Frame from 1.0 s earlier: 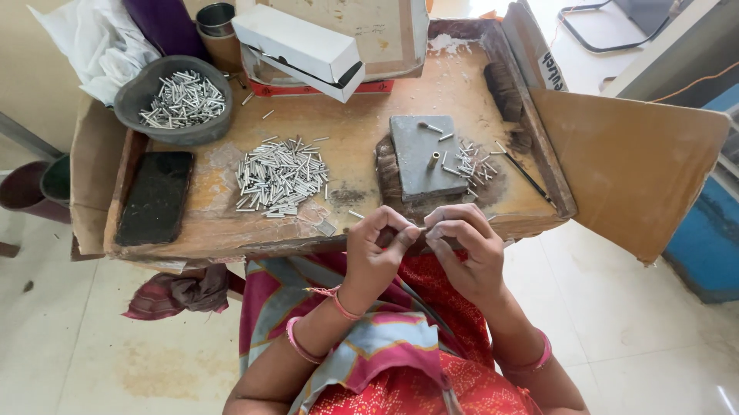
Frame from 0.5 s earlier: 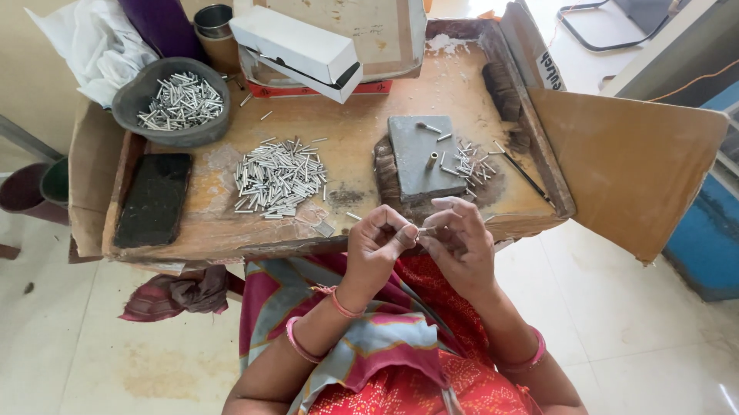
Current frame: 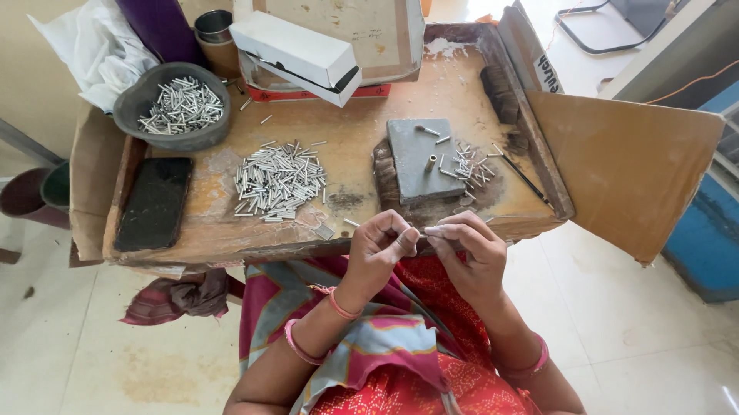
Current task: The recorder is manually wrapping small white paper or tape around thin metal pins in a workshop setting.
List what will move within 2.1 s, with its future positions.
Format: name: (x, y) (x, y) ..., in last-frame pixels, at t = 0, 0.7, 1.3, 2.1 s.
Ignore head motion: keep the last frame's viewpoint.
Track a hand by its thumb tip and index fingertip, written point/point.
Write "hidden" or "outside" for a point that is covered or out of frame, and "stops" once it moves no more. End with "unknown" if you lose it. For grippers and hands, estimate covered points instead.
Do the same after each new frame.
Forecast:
thin metal pin with white paper wrap: (423, 235) (425, 243) (433, 253) (438, 250)
left hand: (415, 232)/(409, 240) (419, 242)/(410, 243) (428, 251)/(414, 259) (433, 250)/(418, 256)
right hand: (433, 238)/(435, 230) (432, 245)/(437, 240) (434, 259)/(441, 255) (442, 256)/(445, 250)

